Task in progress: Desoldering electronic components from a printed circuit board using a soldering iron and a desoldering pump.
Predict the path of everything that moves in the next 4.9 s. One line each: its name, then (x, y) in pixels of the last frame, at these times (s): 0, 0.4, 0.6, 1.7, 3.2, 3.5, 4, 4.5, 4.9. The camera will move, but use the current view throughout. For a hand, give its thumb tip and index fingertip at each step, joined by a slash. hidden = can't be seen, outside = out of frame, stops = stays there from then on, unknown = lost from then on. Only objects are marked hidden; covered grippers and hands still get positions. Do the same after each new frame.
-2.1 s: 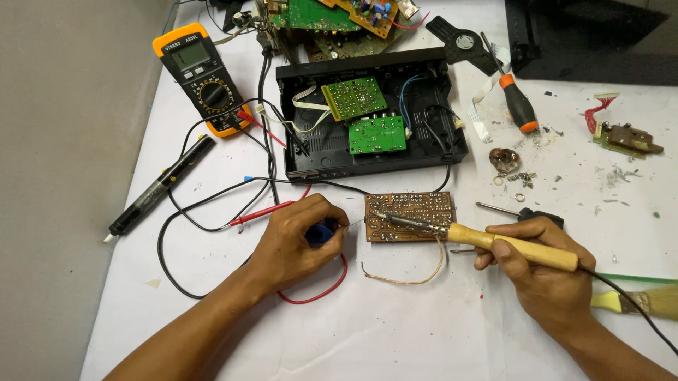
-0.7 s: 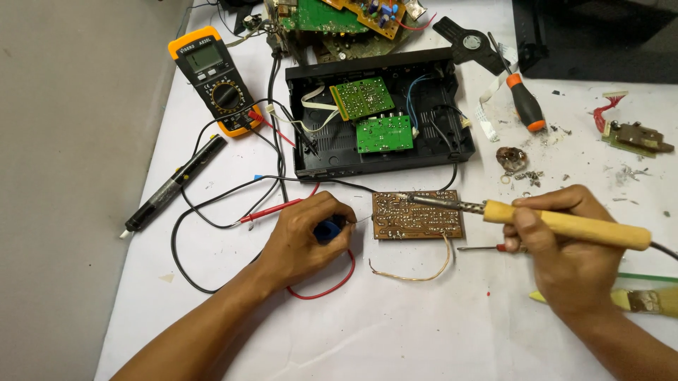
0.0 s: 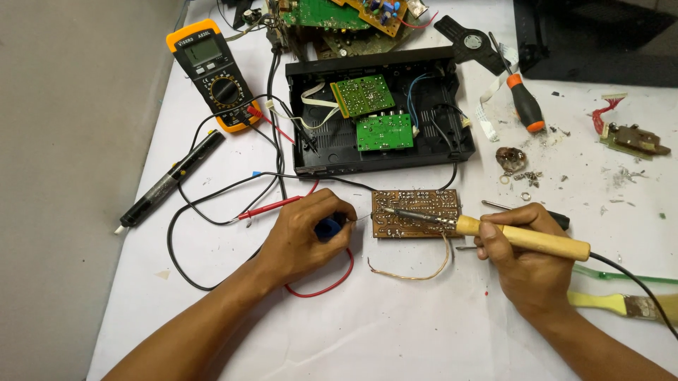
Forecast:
wooden-handled soldering iron: (485, 230) (483, 231) (482, 231) (482, 233) (476, 251) (468, 269) (456, 283) (611, 201) (635, 190)
right hand: (484, 226)/(493, 224) (484, 227)/(493, 225) (483, 227)/(492, 226) (481, 228)/(491, 228) (470, 249)/(485, 242) (458, 268)/(469, 254) (441, 284)/(456, 272) (630, 187)/(620, 192) (646, 174)/(641, 179)

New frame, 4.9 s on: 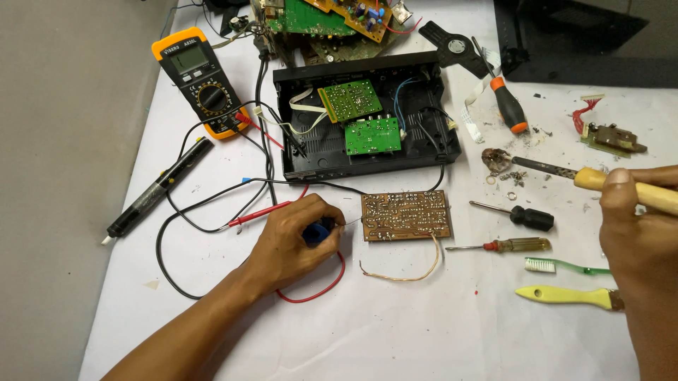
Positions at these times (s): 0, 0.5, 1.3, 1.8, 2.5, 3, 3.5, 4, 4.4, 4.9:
wooden-handled soldering iron: (614, 186) (604, 186) (645, 186) (502, 228) (474, 231) (471, 232) (470, 233) (468, 247) stops
right hand: (624, 171)/(620, 176) (609, 169)/(614, 177) (673, 173)/(646, 175) (506, 222)/(513, 221) (471, 230)/(481, 224) (467, 232)/(477, 227) (468, 233)/(476, 228) (463, 248)/(476, 237) stops

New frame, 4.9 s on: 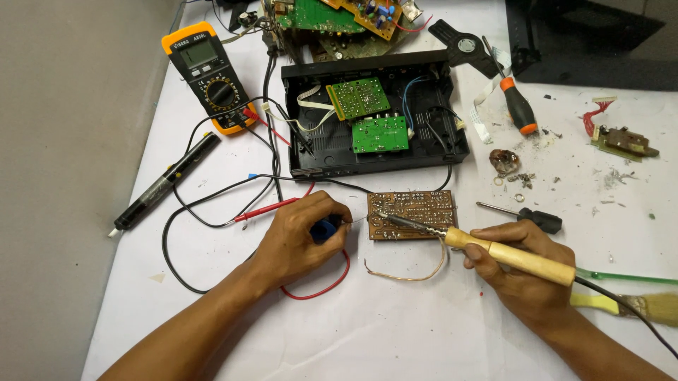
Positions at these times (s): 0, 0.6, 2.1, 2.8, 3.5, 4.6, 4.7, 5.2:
right hand: (470, 249)/(482, 237) (472, 249)/(483, 239) (489, 238)/(492, 232) (481, 244)/(484, 236) (478, 246)/(481, 237) (480, 242)/(486, 232) stops

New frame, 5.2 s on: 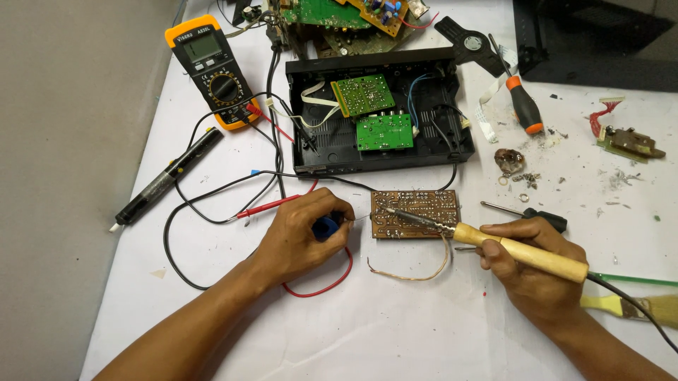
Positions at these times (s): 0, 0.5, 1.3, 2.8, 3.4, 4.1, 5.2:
blue solder wire spool: (326, 226) (322, 221) (333, 270) stops
black and yellow desoldering pump: (167, 178) (167, 178) (167, 178) (114, 158) (228, 169) (275, 180) (313, 193)
left hand: (345, 225)/(349, 220) (341, 219)/(344, 215) (314, 225)/(328, 210) (47, 143)/(119, 181) (186, 152)/(227, 150) (294, 193)/(292, 176) (330, 209)/(328, 194)

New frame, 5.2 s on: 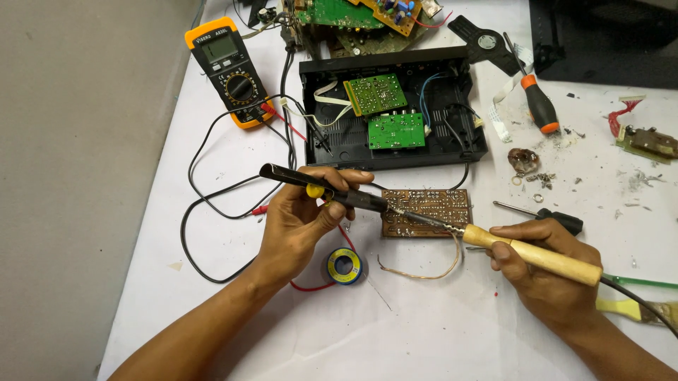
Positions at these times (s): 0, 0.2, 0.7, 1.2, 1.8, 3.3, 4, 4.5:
wooden-handled soldering iron: (493, 243) (492, 243) (493, 243) (516, 232) (516, 232) (504, 238) (505, 237) (493, 239)
black and yellow desoldering pump: (326, 189) (327, 189) (329, 192) (250, 161) (239, 167) (363, 169) (369, 156) (368, 157)
left hand: (343, 206)/(341, 191) (344, 205)/(341, 190) (347, 209)/(346, 194) (259, 173)/(264, 149) (134, 162)/(242, 181) (358, 161)/(376, 175) (379, 163)/(390, 155) (381, 163)/(387, 154)
right hand: (496, 244)/(502, 234) (498, 246)/(502, 234) (497, 245)/(502, 234) (526, 228)/(526, 223) (525, 228)/(526, 222) (513, 235)/(516, 227) (512, 236)/(515, 226) (498, 239)/(502, 229)

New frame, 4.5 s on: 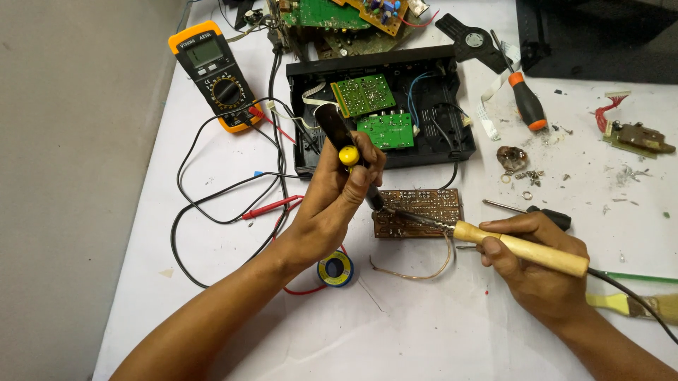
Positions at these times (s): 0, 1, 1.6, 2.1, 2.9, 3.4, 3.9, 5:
wooden-handled soldering iron: (483, 238) (483, 240) (484, 239) (501, 233) (510, 232) (497, 237) (483, 239) (483, 239)
black and yellow desoldering pump: (353, 161) (352, 161) (351, 161) (357, 166) (267, 139) (321, 155) (335, 159) (328, 153)
left hand: (364, 168)/(371, 158) (362, 166)/(371, 159) (362, 168)/(371, 160) (370, 176)/(378, 166) (164, 133)/(283, 169) (316, 151)/(331, 169) (320, 149)/(350, 168) (323, 146)/(342, 158)
right hand: (488, 238)/(492, 228) (489, 241)/(491, 230) (490, 240)/(492, 230) (510, 229)/(512, 222) (518, 226)/(523, 221) (505, 236)/(508, 225) (488, 241)/(492, 229) (488, 240)/(491, 228)

